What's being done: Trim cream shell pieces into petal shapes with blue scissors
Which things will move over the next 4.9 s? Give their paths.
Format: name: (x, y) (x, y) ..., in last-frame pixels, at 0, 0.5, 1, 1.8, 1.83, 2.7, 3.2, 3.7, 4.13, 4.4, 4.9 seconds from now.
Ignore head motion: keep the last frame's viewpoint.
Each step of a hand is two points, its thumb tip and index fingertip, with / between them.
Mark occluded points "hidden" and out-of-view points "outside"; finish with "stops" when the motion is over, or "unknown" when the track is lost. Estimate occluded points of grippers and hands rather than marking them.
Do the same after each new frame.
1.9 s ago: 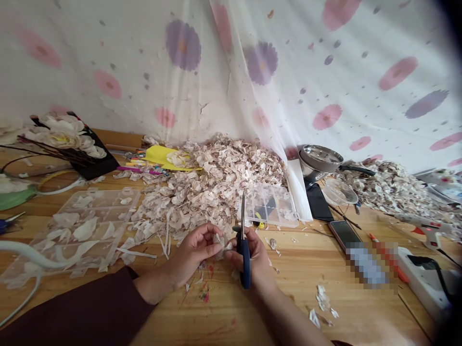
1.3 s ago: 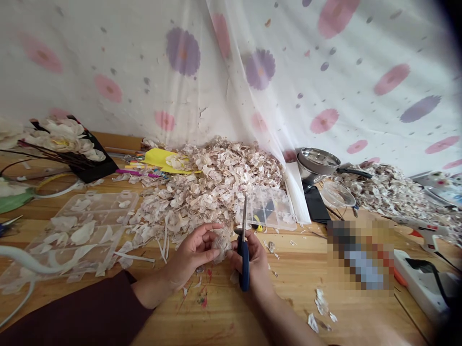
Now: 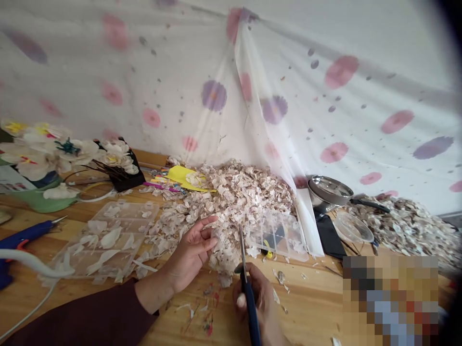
blue-handled scissors: (247, 286) (235, 290) (232, 288) (232, 287) (232, 288) (261, 272) (266, 267) stops
thin cream shell piece: (219, 235) (221, 237) (219, 236) (218, 233) (218, 233) (236, 281) (237, 271) (240, 274) stops
left hand: (219, 239)/(217, 219) (221, 236)/(217, 217) (220, 238)/(216, 220) (219, 236)/(214, 217) (219, 236)/(214, 217) (236, 283)/(235, 250) (234, 265)/(230, 245) (239, 283)/(236, 254) (238, 285)/(239, 256) (237, 278)/(236, 257) (236, 277)/(235, 262)
right hand: (234, 297)/(231, 273) (230, 325)/(224, 274) (226, 318)/(219, 275) (226, 309)/(217, 284) (226, 308)/(218, 283) (242, 271)/(253, 259) (247, 264)/(257, 258) (249, 262)/(258, 256) (249, 262)/(257, 255) (252, 261)/(257, 261) (249, 261)/(257, 256)

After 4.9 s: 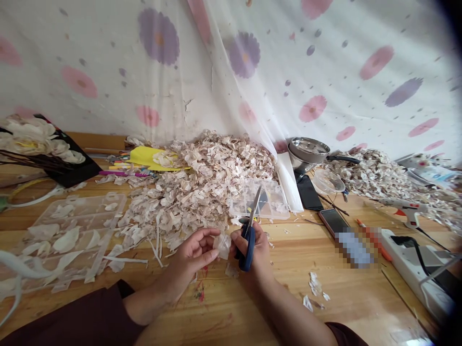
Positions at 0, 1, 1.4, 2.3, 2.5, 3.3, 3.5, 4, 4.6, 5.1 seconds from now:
blue-handled scissors: (250, 231) (238, 239) (239, 238) (223, 258) (221, 258) stops
thin cream shell piece: (222, 245) (213, 241) (213, 246) (185, 218) (186, 218) (183, 220) (183, 219) (187, 217) stops
left hand: (219, 248)/(219, 234) (219, 248)/(215, 243) (220, 252)/(220, 246) (194, 217)/(188, 224) (195, 218)/(189, 226) (193, 217)/(188, 228) (192, 216)/(188, 223) (196, 218)/(193, 218) (199, 220)/(195, 222) (199, 220)/(195, 223)
right hand: (231, 231)/(240, 224) (216, 252)/(231, 229) (218, 249)/(232, 227) (205, 273)/(212, 253) (204, 276)/(206, 251) (210, 278)/(206, 250) (213, 274)/(210, 250) (222, 275)/(206, 258) (214, 276)/(207, 254) (208, 277)/(206, 256)

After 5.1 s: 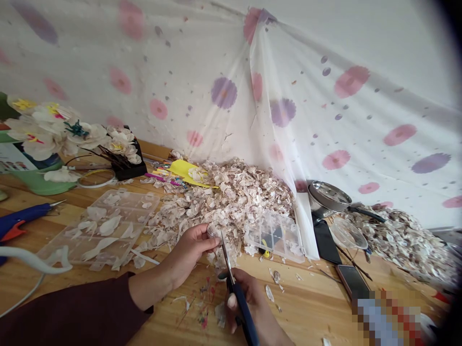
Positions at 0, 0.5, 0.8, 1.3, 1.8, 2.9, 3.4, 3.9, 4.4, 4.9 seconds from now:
blue-handled scissors: (235, 284) (235, 283) (234, 282) (246, 273) (259, 266) (255, 269) (244, 280) (239, 283) (233, 285) (232, 281)
thin cream shell piece: (214, 233) (214, 231) (214, 230) (219, 241) (229, 268) (230, 272) (218, 236) stops
left hand: (225, 239)/(219, 240) (224, 236)/(218, 238) (224, 236)/(216, 238) (227, 245)/(223, 248) (236, 275)/(236, 273) (240, 280)/(232, 269) (225, 238)/(218, 236) (223, 240)/(220, 236) (225, 244)/(222, 241) (224, 242)/(222, 241)
right hand: (228, 297)/(219, 277) (228, 294)/(218, 280) (224, 292)/(217, 280) (237, 272)/(235, 265) (238, 268)/(250, 256) (234, 274)/(247, 257) (225, 300)/(233, 278) unknown

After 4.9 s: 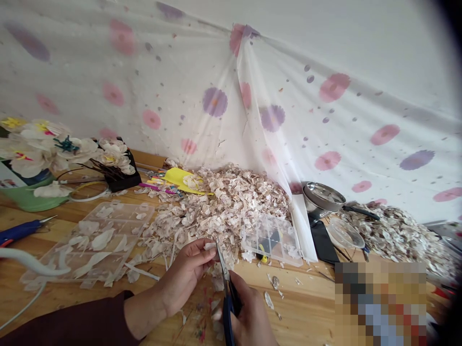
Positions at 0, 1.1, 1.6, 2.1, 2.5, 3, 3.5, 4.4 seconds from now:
blue-handled scissors: (229, 290) (246, 278) (249, 280) (254, 275) (254, 274) (254, 274) (253, 273) (250, 272)
thin cream shell piece: (211, 246) (223, 273) (229, 278) (231, 280) (231, 286) (231, 286) (230, 283) (228, 283)
left hand: (218, 250)/(217, 249) (229, 275)/(226, 272) (231, 275)/(226, 281) (237, 279)/(231, 281) (238, 290)/(231, 288) (237, 294)/(235, 290) (236, 287)/(230, 278) (232, 280)/(226, 279)
right hand: (214, 303)/(213, 284) (225, 289)/(238, 272) (228, 286)/(239, 268) (238, 276)/(244, 265) (236, 278)/(244, 264) (236, 278)/(243, 264) (237, 275)/(244, 265) (232, 278)/(242, 264)

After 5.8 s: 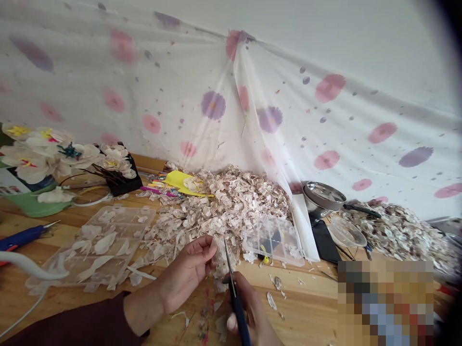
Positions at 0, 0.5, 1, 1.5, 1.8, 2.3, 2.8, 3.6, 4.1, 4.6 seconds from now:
blue-handled scissors: (234, 290) (235, 290) (233, 293) (232, 296) (231, 293) (232, 291) (245, 284) (253, 277) (245, 289) (233, 299)
thin cream shell piece: (218, 245) (218, 244) (216, 246) (216, 248) (215, 246) (213, 242) (226, 274) (229, 278) (219, 257) (215, 241)
left hand: (221, 248)/(219, 247) (219, 247)/(216, 241) (220, 245)/(215, 240) (220, 249)/(212, 243) (220, 248)/(213, 241) (217, 244)/(211, 238) (230, 274)/(223, 260) (233, 280)/(229, 264) (223, 257)/(216, 243) (214, 244)/(209, 228)
right hand: (227, 324)/(224, 275) (233, 318)/(221, 279) (230, 320)/(222, 276) (224, 315)/(215, 278) (221, 313)/(215, 279) (220, 309)/(214, 291) (223, 293)/(236, 274) (234, 281)/(246, 266) (229, 296)/(234, 282) (213, 323)/(222, 299)

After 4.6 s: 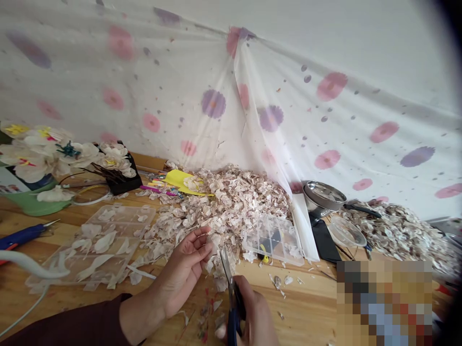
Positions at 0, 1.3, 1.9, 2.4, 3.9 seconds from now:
thin cream shell piece: (214, 241) (215, 249) (213, 249) (212, 249) (220, 255)
left hand: (213, 244)/(209, 228) (213, 258)/(211, 238) (212, 258)/(210, 239) (213, 260)/(209, 241) (221, 258)/(215, 237)
right hand: (212, 323)/(222, 298) (219, 312)/(221, 288) (219, 309)/(220, 291) (221, 307)/(222, 292) (237, 319)/(220, 284)

